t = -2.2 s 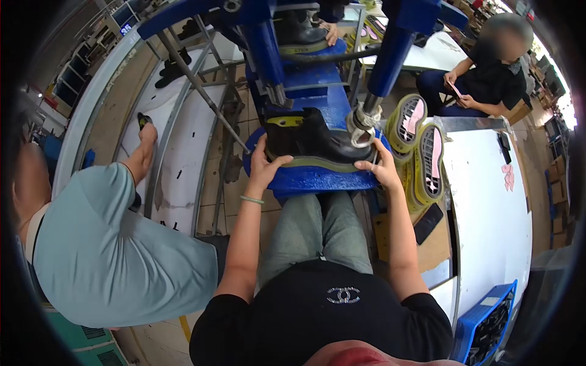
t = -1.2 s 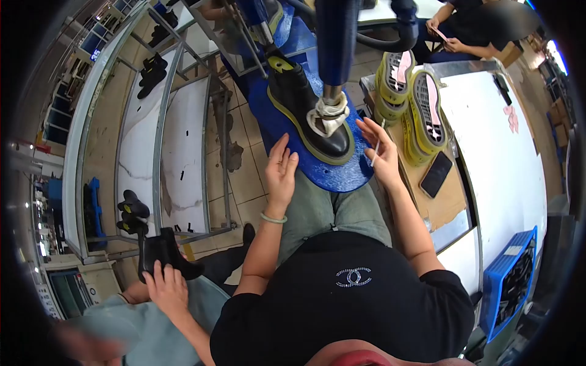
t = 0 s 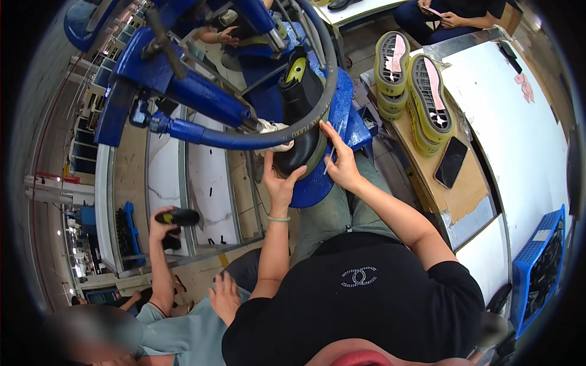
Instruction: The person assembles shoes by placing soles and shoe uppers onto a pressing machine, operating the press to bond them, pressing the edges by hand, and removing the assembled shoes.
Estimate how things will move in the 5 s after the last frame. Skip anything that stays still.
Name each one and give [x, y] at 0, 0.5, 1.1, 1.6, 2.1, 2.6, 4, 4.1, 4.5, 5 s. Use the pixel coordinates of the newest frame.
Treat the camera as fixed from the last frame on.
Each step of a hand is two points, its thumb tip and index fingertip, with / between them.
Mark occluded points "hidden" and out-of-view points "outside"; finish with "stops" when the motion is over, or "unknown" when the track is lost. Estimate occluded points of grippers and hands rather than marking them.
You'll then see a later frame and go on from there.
olive green rubber sole: [320, 137] [321, 133] [319, 145] [316, 144] [322, 141] [322, 128] [324, 121] [326, 117] [325, 128] [324, 126]
blue swivelling press platform and frame: [328, 142] [333, 134] [327, 157] [322, 155] [319, 159] [321, 159] [333, 141] [334, 139] [325, 141] [325, 138]
thin white marking pen: [329, 162] hidden hidden hidden hidden [339, 113] [355, 107] [353, 98] stops
left hand: [305, 166]/[278, 141] [305, 168]/[279, 150] [304, 169]/[278, 151] [300, 180]/[262, 152] [273, 186]/[260, 162] [271, 182]/[260, 160] [266, 159]/[265, 153] [263, 157]/[263, 152] [255, 126]/[253, 122] [254, 131]/[253, 128]
right hand: [332, 154]/[326, 122] [315, 71]/[308, 68] [313, 70]/[307, 67] [329, 100]/[329, 85] [326, 104]/[329, 86] [331, 109]/[332, 88] [358, 109]/[353, 105] [358, 100]/[354, 96] [358, 97]/[356, 94] [354, 98]/[352, 95]

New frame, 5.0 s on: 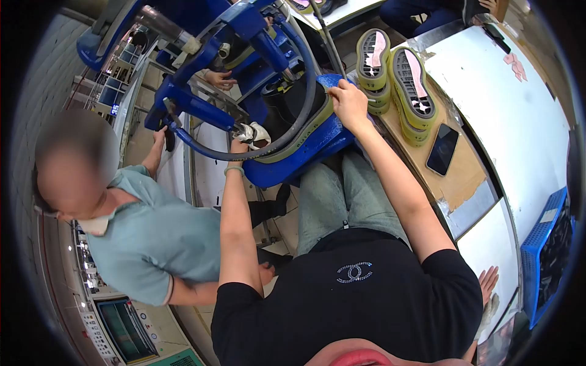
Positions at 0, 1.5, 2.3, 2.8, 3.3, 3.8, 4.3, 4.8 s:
black ankle boot upper on a last: [286, 114] [282, 119] [286, 120] [276, 121] [271, 128] [276, 134] [276, 147] [287, 135]
olive green rubber sole: [311, 125] [291, 138] [297, 138] [295, 138] [297, 138] [299, 143] [288, 161] [295, 158]
blue swivelling press platform and frame: [316, 137] [305, 145] [311, 145] [309, 146] [318, 144] [317, 157] [307, 170] [315, 164]
thin white marking pen: [328, 91] [332, 127] [333, 126] [355, 113] [335, 110] [303, 124] [310, 139] [318, 157]
left hand: [248, 136]/[248, 133] [344, 160]/[314, 174] [235, 106]/[236, 105] [237, 149]/[232, 146] [275, 193]/[258, 182] [295, 206]/[278, 189] [327, 204]/[312, 181] [341, 200]/[322, 171]
right hand: [332, 95]/[330, 92] [341, 133]/[335, 129] [344, 134]/[337, 129] [342, 112]/[337, 106] [319, 110]/[314, 104] [306, 124]/[302, 120] [322, 143]/[316, 141] [326, 163]/[317, 155]

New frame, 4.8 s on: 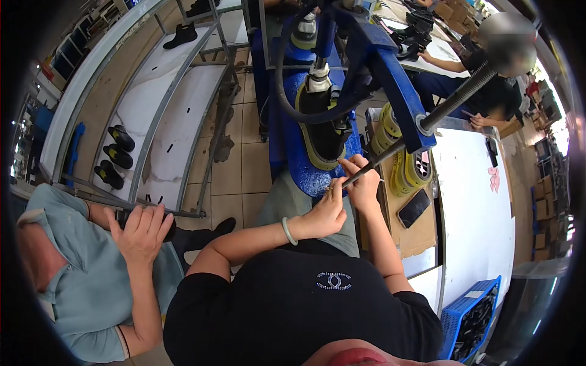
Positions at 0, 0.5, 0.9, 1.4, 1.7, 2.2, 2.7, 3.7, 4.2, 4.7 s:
black ankle boot upper on a last: [325, 128] [328, 119] [329, 109] [238, 133] [201, 161] [174, 155] [108, 108] hidden hidden hidden
olive green rubber sole: [311, 151] [315, 125] stops
blue swivelling press platform and frame: [309, 165] [307, 141] stops
thin white marking pen: [342, 163] [373, 139] hidden hidden hidden hidden hidden hidden hidden hidden
left hand: [344, 209]/[342, 176] [341, 149]/[310, 112] [336, 129]/[303, 107] [207, 145]/[206, 138] [178, 166]/[177, 164] [153, 156]/[152, 153] [128, 111]/[124, 111] [274, 192]/[271, 183] [275, 189]/[272, 181] [268, 184]/[269, 180]
right hand: [345, 171]/[343, 161] [372, 149]/[370, 139] [348, 146]/[350, 137] [355, 143]/[353, 138] [356, 142]/[354, 138] [353, 141]/[352, 138] [354, 140]/[352, 138] [355, 143]/[354, 138] stops

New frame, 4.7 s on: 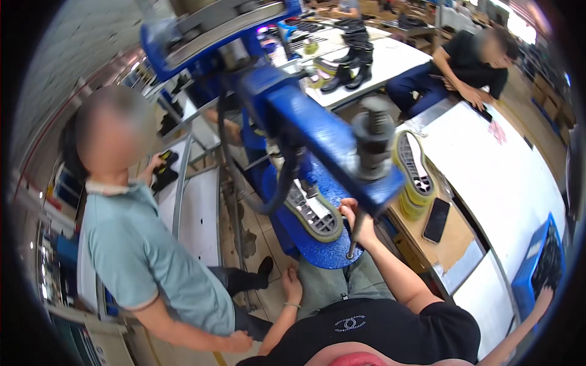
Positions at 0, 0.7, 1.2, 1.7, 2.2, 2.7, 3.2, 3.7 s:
left hand: [292, 269]/[293, 264] [309, 250]/[290, 239] [254, 275]/[259, 287] [306, 313]/[291, 325] [350, 288]/[340, 294] [341, 271]/[340, 269] [344, 269]/[344, 264] [344, 268]/[344, 261]

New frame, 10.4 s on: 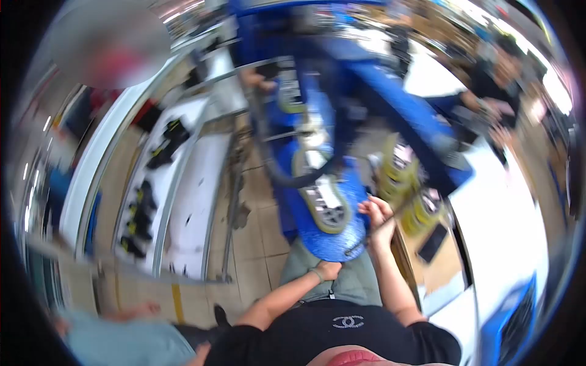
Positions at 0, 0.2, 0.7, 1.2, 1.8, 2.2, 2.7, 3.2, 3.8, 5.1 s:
blue swivelling press platform and frame: [322, 206] [322, 206] [322, 206] [332, 200] [322, 202] stops
thin white marking pen: hidden [389, 209] [458, 233] [446, 229] [427, 219] [412, 226] hidden hidden hidden [381, 278]
left hand: [334, 274]/[337, 269] [339, 281]/[346, 273] [338, 260]/[347, 257] [317, 256]/[326, 256] [255, 212]/[253, 206] [250, 195]/[249, 191] [283, 258]/[288, 259] [303, 305]/[307, 302] [308, 305]/[306, 305] [270, 331]/[273, 330]
right hand: [373, 204]/[370, 198] [398, 216]/[391, 210] [462, 234]/[452, 227] [453, 224]/[445, 219] [431, 220]/[424, 214] [417, 224]/[409, 220] [372, 270]/[369, 271] [370, 287]/[365, 288] [384, 272]/[375, 275] [370, 289]/[374, 285]

